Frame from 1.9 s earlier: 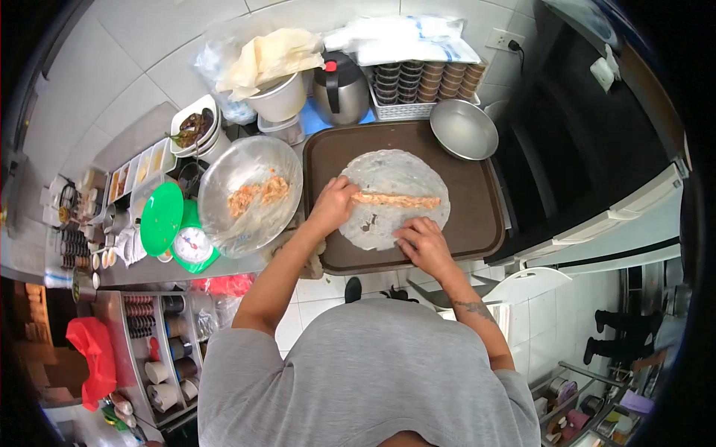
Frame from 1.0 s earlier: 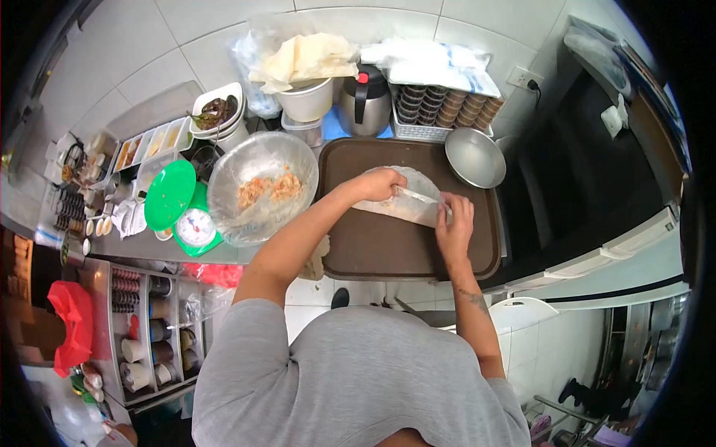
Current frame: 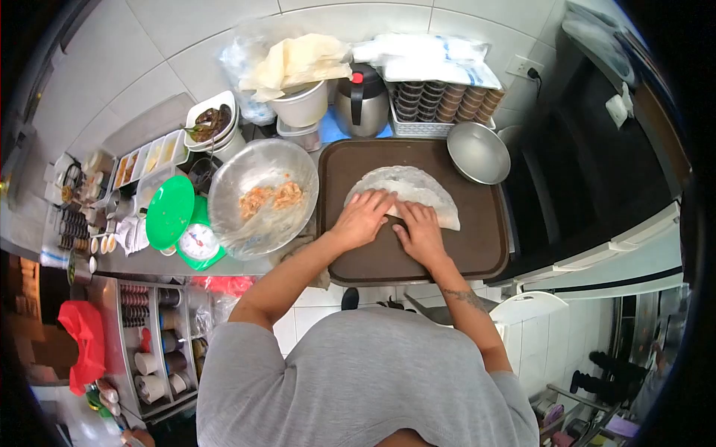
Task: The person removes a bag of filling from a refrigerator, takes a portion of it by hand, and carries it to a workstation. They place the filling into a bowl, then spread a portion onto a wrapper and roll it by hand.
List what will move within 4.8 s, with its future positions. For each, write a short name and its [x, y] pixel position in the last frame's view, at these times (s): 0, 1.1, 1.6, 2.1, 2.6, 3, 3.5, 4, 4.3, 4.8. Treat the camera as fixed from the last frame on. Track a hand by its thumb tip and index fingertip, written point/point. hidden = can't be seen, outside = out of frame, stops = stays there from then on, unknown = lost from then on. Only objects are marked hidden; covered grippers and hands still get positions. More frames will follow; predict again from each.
left hand: [383, 221]/[393, 200] [359, 214]/[369, 194] [365, 213]/[371, 201] [370, 217]/[375, 208] [373, 220]/[378, 205] [399, 224]/[405, 213] [412, 227]/[418, 214] [408, 223]/[421, 195] [368, 213]/[381, 182] [373, 218]/[377, 204]
right hand: [397, 228]/[399, 202] [429, 238]/[432, 213] [381, 218]/[379, 204] [382, 221]/[380, 204] [387, 225]/[384, 201] [419, 234]/[422, 212] [435, 235]/[438, 215] [426, 228]/[428, 211] [404, 229]/[403, 211] [391, 222]/[391, 208]

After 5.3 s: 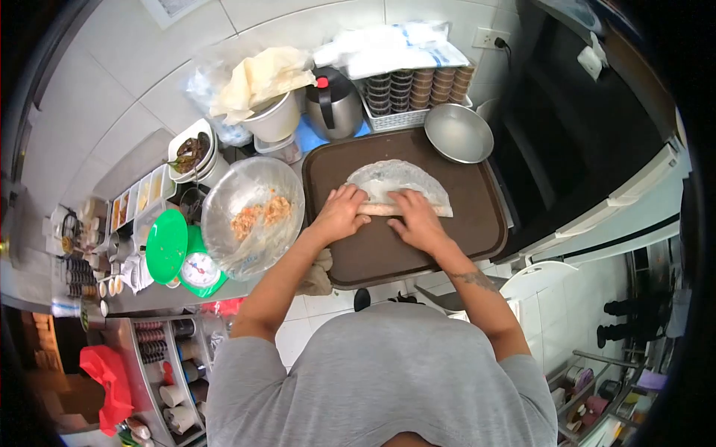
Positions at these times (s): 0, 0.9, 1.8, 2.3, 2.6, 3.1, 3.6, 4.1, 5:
left hand: [366, 219]/[365, 202] [376, 201]/[379, 199] [369, 207]/[378, 194] [366, 207]/[367, 191] [356, 210]/[355, 195] [353, 209]/[358, 197] [360, 211]/[364, 196] [370, 209]/[373, 195] [378, 198]/[386, 186]
right hand: [394, 220]/[393, 198] [413, 204]/[412, 195] [395, 207]/[387, 190] [408, 209]/[409, 189] [364, 207]/[360, 191] [370, 210]/[364, 193] [392, 212]/[389, 196] [410, 213]/[408, 192] [403, 202]/[392, 188]

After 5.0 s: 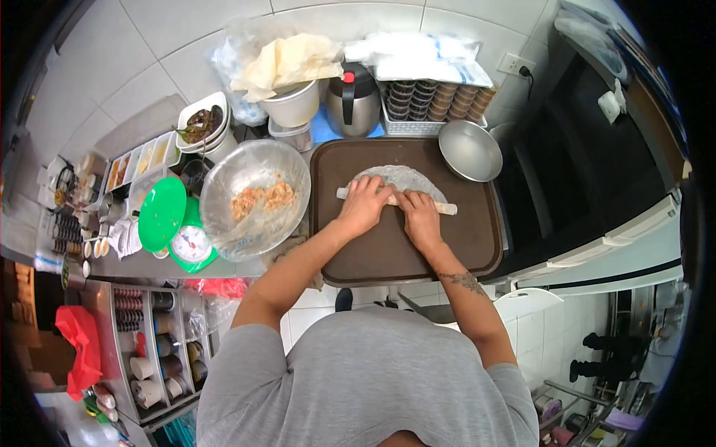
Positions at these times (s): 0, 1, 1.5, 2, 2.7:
left hand: [383, 200]/[393, 190] [378, 200]/[390, 186] [375, 191]/[389, 179] stops
right hand: [406, 208]/[399, 192] [407, 196]/[402, 185] [404, 196]/[401, 180] [422, 193]/[419, 181] [421, 200]/[413, 185]

